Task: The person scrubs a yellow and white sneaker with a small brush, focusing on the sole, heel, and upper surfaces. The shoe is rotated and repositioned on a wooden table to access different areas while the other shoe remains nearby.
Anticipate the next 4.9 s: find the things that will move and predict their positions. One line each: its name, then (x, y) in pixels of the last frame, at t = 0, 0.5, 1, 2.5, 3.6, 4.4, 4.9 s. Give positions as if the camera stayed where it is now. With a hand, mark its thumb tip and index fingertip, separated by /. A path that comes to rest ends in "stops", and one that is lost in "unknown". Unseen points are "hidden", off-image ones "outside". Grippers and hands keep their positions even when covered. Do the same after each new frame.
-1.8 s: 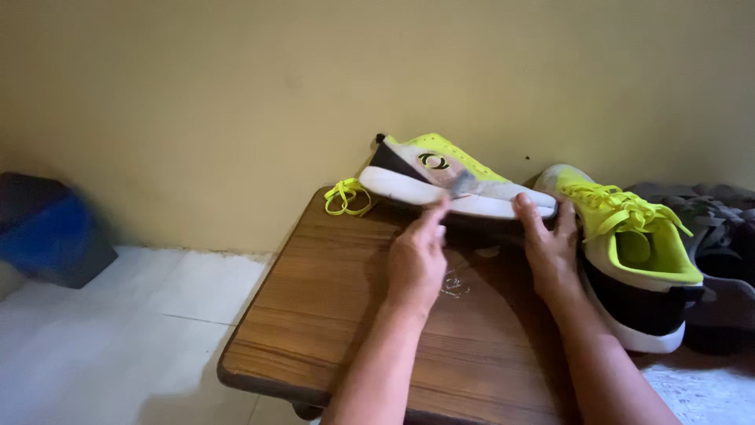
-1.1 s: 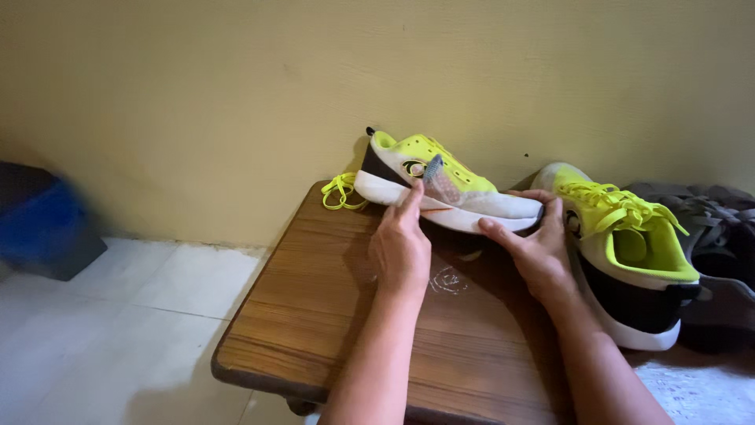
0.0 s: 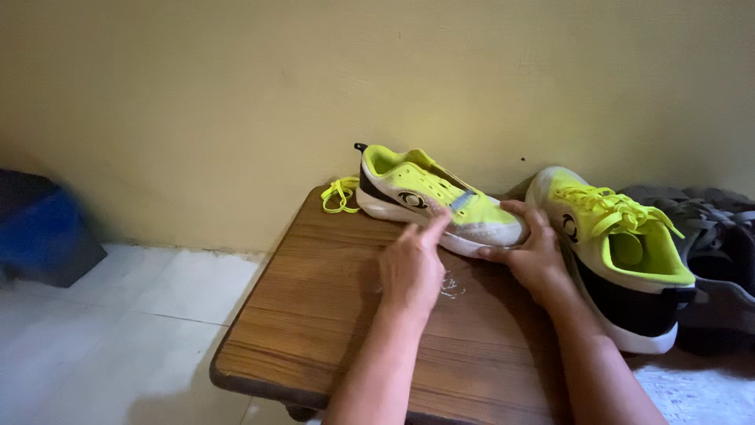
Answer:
unlaced yellow and white sneaker: (439, 203) (430, 202) (439, 209) (448, 214) (444, 197) (445, 202) (429, 185)
small blue-gray brush: (454, 208) (435, 201) (416, 192) (413, 195) (414, 188) (427, 183) (404, 173)
left hand: (429, 228)/(442, 205) (414, 227)/(426, 204) (401, 224)/(410, 202) (405, 226)/(409, 201) (395, 210)/(411, 197) (404, 215)/(415, 188) (393, 209)/(401, 179)
right hand: (480, 255)/(502, 206) (466, 250)/(480, 201) (464, 245)/(490, 224) (478, 221)/(472, 198) (451, 245)/(479, 194) (476, 199)/(485, 180) (418, 232)/(456, 165)

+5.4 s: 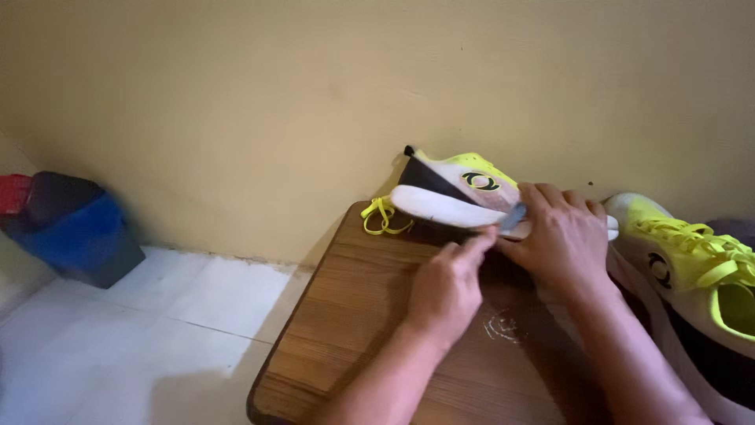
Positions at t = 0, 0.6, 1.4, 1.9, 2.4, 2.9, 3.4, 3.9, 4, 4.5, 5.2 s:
small blue-gray brush: (504, 224) (426, 193) (448, 190) (455, 174) (434, 168) (476, 188) (468, 189) (432, 175) (421, 175) (407, 184) (406, 178)
left hand: (466, 247)/(480, 222) (414, 228)/(422, 196) (433, 227)/(442, 200) (438, 198)/(444, 174) (424, 202)/(431, 170) (445, 213)/(456, 189) (440, 217)/(450, 193) (421, 210)/(425, 187) (416, 205)/(417, 179) (403, 219)/(403, 194) (403, 209)/(401, 185)
right hand: (485, 238)/(522, 183) (483, 247)/(522, 195) (490, 249)/(517, 196) (472, 235)/(507, 166) (468, 236)/(497, 180) (477, 235)/(500, 175) (479, 241)/(497, 176) (472, 239)/(496, 173) (475, 234)/(495, 174) (474, 236)/(491, 181) (478, 237)/(494, 181)

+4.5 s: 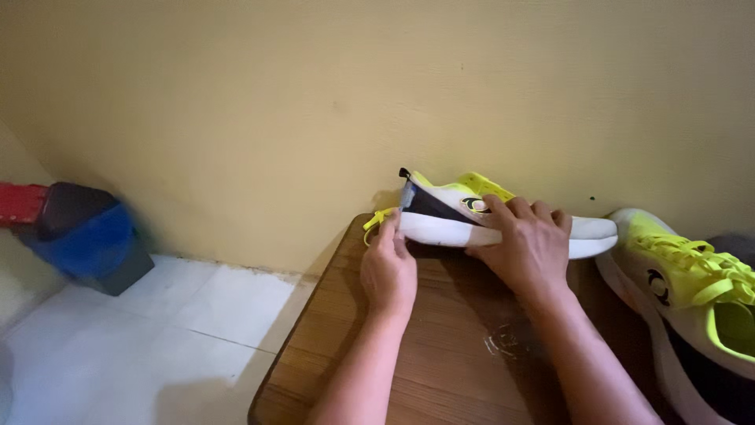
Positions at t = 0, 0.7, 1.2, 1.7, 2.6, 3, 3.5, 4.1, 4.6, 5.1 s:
unlaced yellow and white sneaker: (498, 217) (499, 223) (500, 222) (501, 223) (502, 222) (501, 223) (502, 223) (504, 231) stops
small blue-gray brush: (403, 202) (404, 196) (406, 194) (437, 201) (454, 207) (455, 208) (468, 213) (420, 201) (438, 212) (398, 230)
left hand: (400, 237)/(400, 211) (399, 226)/(398, 203) (401, 220)/(398, 199) (424, 232)/(422, 208) (433, 241)/(436, 217) (441, 242)/(442, 216) (445, 241)/(450, 217) (413, 231)/(413, 205) (426, 248)/(425, 225) (392, 262)/(391, 248)
right hand: (470, 254)/(486, 200) (474, 255)/(489, 200) (477, 257)/(489, 201) (478, 259)/(490, 203) (479, 257)/(491, 202) (481, 257)/(492, 203) (478, 258)/(492, 202) (477, 252)/(493, 206) (488, 250)/(492, 206) (470, 245)/(471, 208)

